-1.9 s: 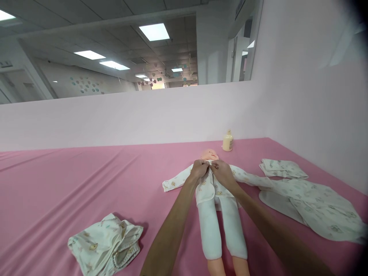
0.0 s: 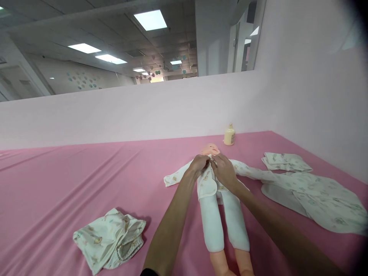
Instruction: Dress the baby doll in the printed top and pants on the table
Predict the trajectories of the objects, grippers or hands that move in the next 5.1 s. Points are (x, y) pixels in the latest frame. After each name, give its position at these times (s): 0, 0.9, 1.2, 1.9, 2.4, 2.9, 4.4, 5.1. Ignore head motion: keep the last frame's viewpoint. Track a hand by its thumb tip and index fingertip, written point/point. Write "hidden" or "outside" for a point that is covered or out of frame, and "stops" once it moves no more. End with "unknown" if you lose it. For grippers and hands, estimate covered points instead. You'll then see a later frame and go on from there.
white printed baby top: (212, 178) (216, 176) (214, 174) (214, 170) (218, 170) (219, 171) (215, 173) (214, 172)
left hand: (210, 161)/(207, 162) (208, 174)/(207, 172) (201, 168)/(200, 168) (205, 163)/(205, 165) (213, 169)/(215, 173) (216, 171)/(216, 176) (215, 171)/(217, 173) (214, 169)/(212, 174)
right hand: (213, 160)/(211, 160) (219, 176)/(215, 167) (227, 172)/(220, 166) (221, 179)/(218, 177) (229, 168)/(236, 168) (224, 171)/(233, 168) (216, 172)/(216, 172) (216, 178)/(212, 170)

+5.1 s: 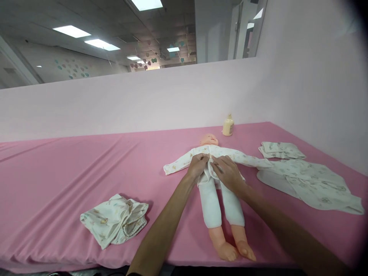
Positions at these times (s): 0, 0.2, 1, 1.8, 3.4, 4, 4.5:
white printed baby top: (212, 159) (212, 159) (216, 160) (216, 164) (210, 172) stops
white printed baby pants: (115, 219) (115, 219) (115, 219) (115, 219) (175, 193) (198, 237) (229, 248)
left hand: (212, 156)/(210, 161) (213, 158)/(212, 161) (213, 179)/(216, 178) (197, 160)/(199, 163) (164, 193)/(163, 190) (191, 205)/(192, 194) unknown
right hand: (214, 165)/(210, 158) (212, 171)/(212, 158) (226, 177)/(218, 172) unknown

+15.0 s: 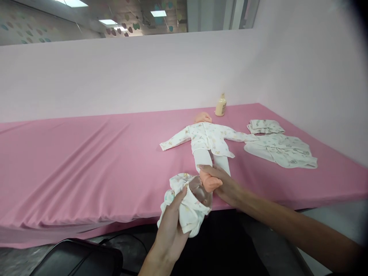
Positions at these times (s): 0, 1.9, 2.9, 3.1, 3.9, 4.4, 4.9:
white printed baby pants: (185, 205) (206, 210) (205, 204) (202, 201) (190, 196) (193, 196) (189, 197)
left hand: (189, 189)/(193, 181) (201, 189)/(204, 179) (197, 181)/(200, 174) (197, 182)/(202, 175) (194, 189)/(198, 177) (194, 185)/(199, 175) (195, 192)/(198, 179)
right hand: (201, 166)/(218, 180) (207, 182)/(202, 174) (203, 181)/(203, 176) (210, 197)/(206, 187) (210, 206)/(204, 202) (211, 208)/(201, 196) (213, 207)/(202, 200)

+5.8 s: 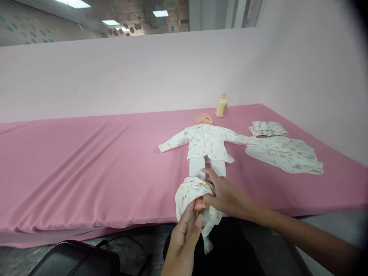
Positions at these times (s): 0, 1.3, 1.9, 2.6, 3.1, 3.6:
white printed baby pants: (194, 195) (196, 198) (198, 197) (201, 196) (200, 196) (201, 191)
left hand: (199, 216)/(197, 199) (183, 184)/(183, 173) (190, 200)/(194, 183) (187, 198)/(191, 185) (189, 201)/(192, 186) (206, 223)/(202, 207)
right hand: (208, 195)/(201, 174) (208, 197)/(206, 175) (211, 191)/(208, 177) (212, 183)/(207, 174) (214, 192)/(225, 188) (199, 180)/(205, 179)

